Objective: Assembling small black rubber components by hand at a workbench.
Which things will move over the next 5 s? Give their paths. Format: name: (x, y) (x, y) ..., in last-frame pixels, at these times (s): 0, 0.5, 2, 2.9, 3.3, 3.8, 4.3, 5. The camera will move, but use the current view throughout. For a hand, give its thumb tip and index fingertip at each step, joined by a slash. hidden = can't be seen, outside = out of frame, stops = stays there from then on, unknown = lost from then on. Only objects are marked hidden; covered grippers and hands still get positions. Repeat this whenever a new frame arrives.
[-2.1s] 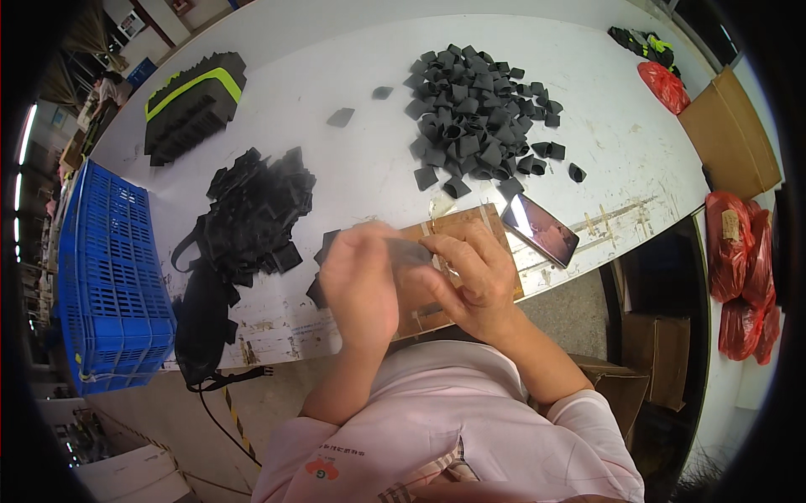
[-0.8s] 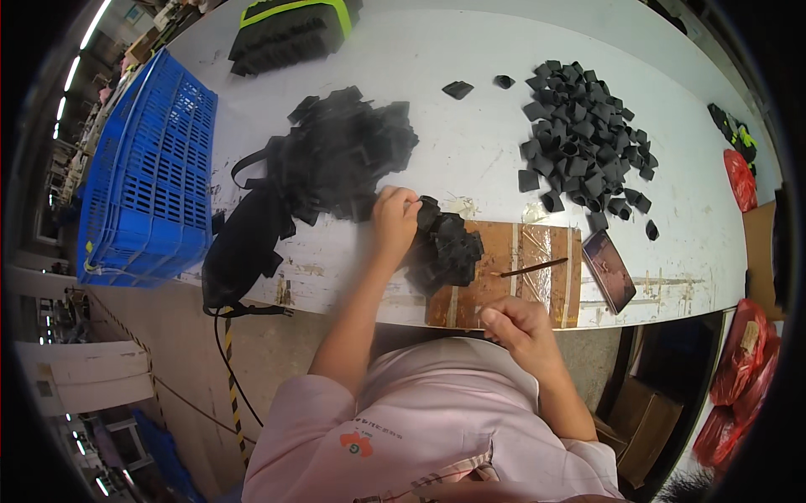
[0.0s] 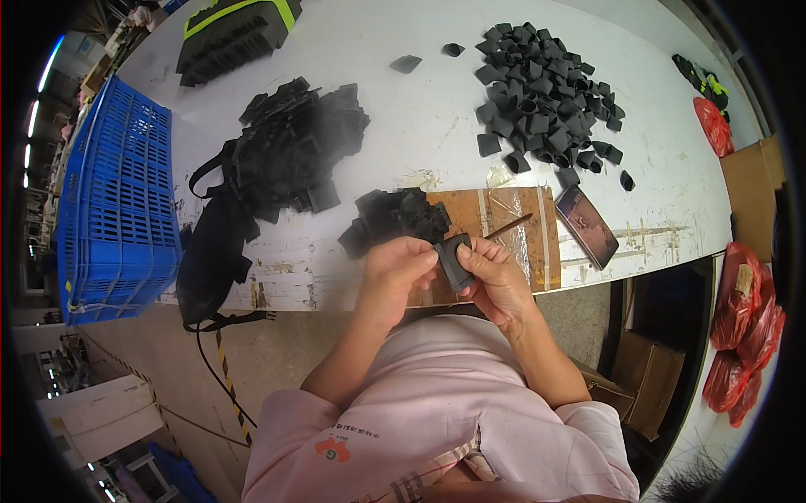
small black rubber sleeve: (455, 260) (464, 253) (509, 232) (504, 222) (495, 217) (491, 217) (590, 108) hidden
left hand: (431, 255)/(435, 254) (458, 270)/(456, 269) (495, 225)/(495, 184) (491, 212)/(495, 202) (464, 196)/(473, 194) (456, 201)/(463, 203) (349, 217)/(340, 209) (393, 252)/(390, 243)
right hand: (463, 247)/(455, 257) (462, 272)/(474, 258) (521, 204)/(512, 227) (502, 239)/(517, 223) (501, 236)/(516, 218) (506, 226)/(514, 218) (587, 148)/(561, 158) (434, 272)/(439, 259)

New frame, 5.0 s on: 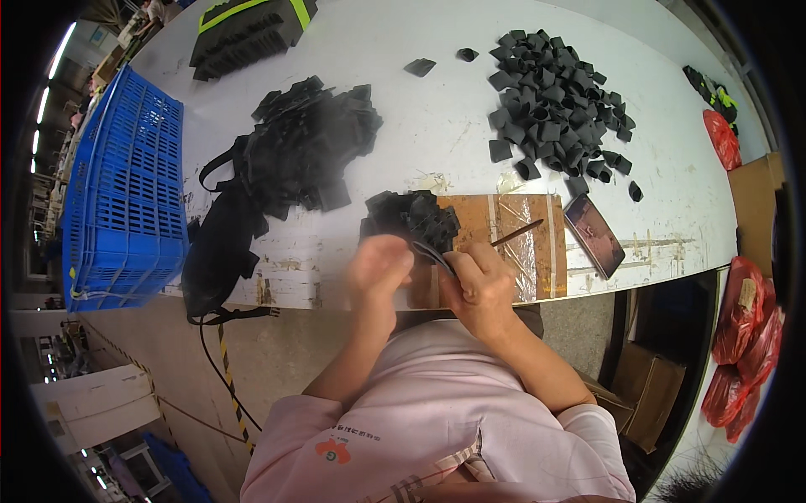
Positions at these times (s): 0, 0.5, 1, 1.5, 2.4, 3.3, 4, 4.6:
small black rubber sleeve: (432, 255) (462, 272) (477, 261) (518, 237) (529, 233) (506, 220) (515, 225) hidden
left hand: (404, 252)/(401, 243) (454, 276)/(453, 276) (466, 262)/(461, 255) (487, 225)/(502, 204) (518, 225)/(526, 202) (484, 218)/(488, 208) (504, 222)/(512, 216) (480, 489)/outside
right hand: (443, 274)/(449, 262) (456, 287)/(468, 266) (491, 269)/(493, 253) (549, 216)/(532, 233) (532, 226)/(538, 215) (515, 241)/(529, 220) (511, 234)/(528, 240) (562, 228)/(535, 246)

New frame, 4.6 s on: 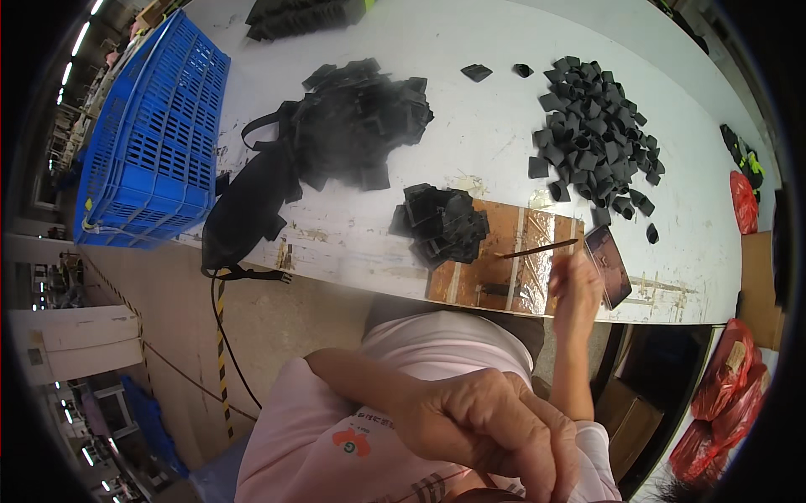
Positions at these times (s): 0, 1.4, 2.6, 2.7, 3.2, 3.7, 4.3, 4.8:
small black rubber sleeve: hidden (480, 259) (537, 246) (517, 256) (558, 249) (546, 253) (535, 247) (533, 239)
left hand: (502, 462)/(566, 497) (458, 267)/(454, 269) (519, 232)/(535, 213) (509, 242)/(520, 226) (542, 253)/(549, 229) (526, 239)/(533, 225) (507, 219)/(507, 215) (515, 226)/(522, 224)
right hand: (582, 253)/(554, 264) (468, 285)/(476, 281) (551, 229)/(543, 248) (527, 252)/(522, 269) (529, 285)/(572, 225) (531, 268)/(564, 247) (532, 268)/(560, 244) (538, 265)/(562, 248)

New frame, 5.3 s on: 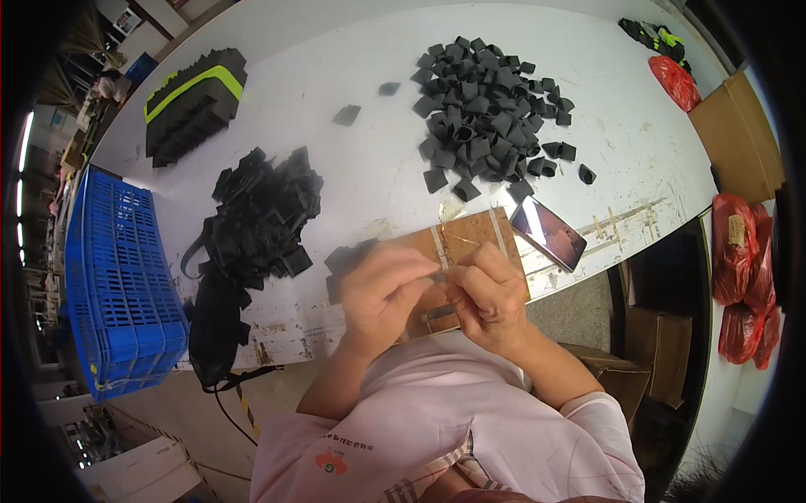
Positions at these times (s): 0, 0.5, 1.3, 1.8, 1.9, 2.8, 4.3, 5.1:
small black rubber sleeve: hidden hidden (371, 289) (383, 297) (384, 296) (417, 311) (421, 280) hidden
left hand: (424, 274)/(421, 259) (417, 267)/(416, 258) (372, 303)/(380, 293) (367, 300)/(374, 299) (373, 299)/(377, 298) (409, 313)/(407, 301) (398, 283)/(395, 279) (356, 298)/(348, 285)
right hand: (453, 288)/(452, 277) (448, 278)/(451, 269) (383, 279)/(384, 286) (403, 307)/(395, 293) (400, 312)/(394, 295) (430, 303)/(427, 310) (440, 288)/(446, 278) (416, 318)/(423, 326)

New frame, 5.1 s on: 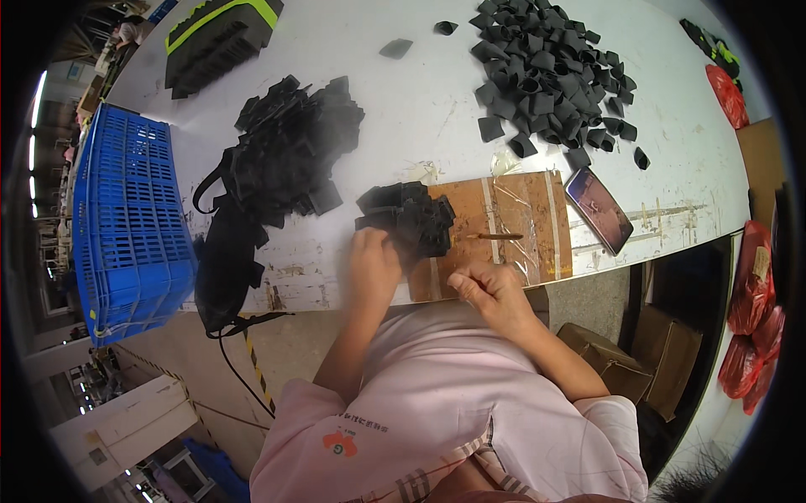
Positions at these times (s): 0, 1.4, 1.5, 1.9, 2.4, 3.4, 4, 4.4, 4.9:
small black rubber sleeve: (374, 226) (438, 257) (446, 260) (472, 274) (497, 244) (494, 236) (482, 231) (502, 240) hidden
left hand: (388, 247)/(381, 232) (426, 263)/(425, 258) (429, 258)/(423, 248) (460, 266)/(461, 261) (473, 236)/(481, 218) (458, 225)/(459, 222) (455, 233)/(450, 228) (488, 234)/(491, 226) (417, 234)/(398, 215)
right hand: (457, 278)/(462, 289) (448, 266)/(450, 249) (461, 268)/(461, 251) (494, 269)/(488, 279) (514, 217)/(511, 245) (519, 254)/(531, 241) (501, 248)/(506, 229) (506, 250)/(518, 236) (527, 237)/(515, 240)

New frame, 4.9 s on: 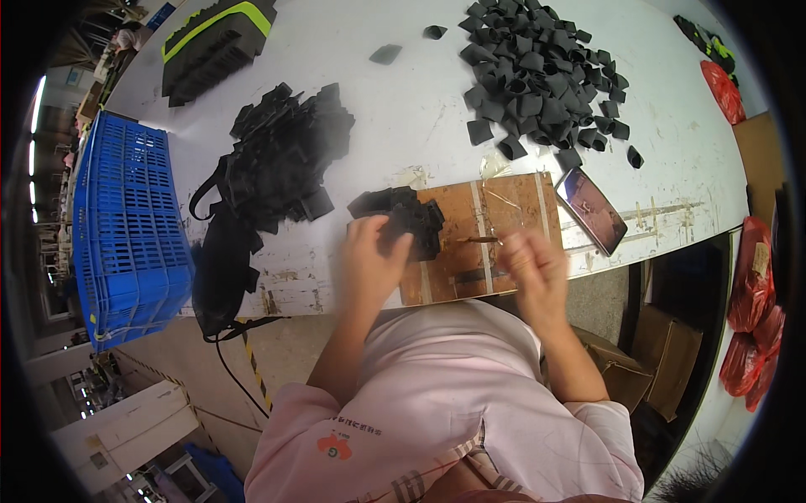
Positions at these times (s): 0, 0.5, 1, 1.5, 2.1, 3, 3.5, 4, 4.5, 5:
small black rubber sleeve: (388, 235) (409, 253) (431, 266) (429, 267) (441, 245) (480, 271) (476, 252) (476, 244) (493, 233) (470, 235)
left hand: (404, 239)/(384, 221) (403, 267)/(410, 263) (403, 260)/(409, 255) (409, 262)/(416, 264) (426, 264)/(423, 258) (452, 271)/(470, 204) (453, 231)/(464, 207) (450, 237)/(458, 214) (477, 246)/(475, 199) (453, 222)/(453, 210)
right hand: (509, 239)/(498, 242) (423, 250)/(424, 273) (446, 280)/(439, 257) (448, 283)/(439, 259) (450, 269)/(452, 256) (500, 231)/(495, 252) (490, 217)/(485, 243) (485, 218)/(483, 240) (504, 223)/(503, 214) (474, 277)/(505, 229)

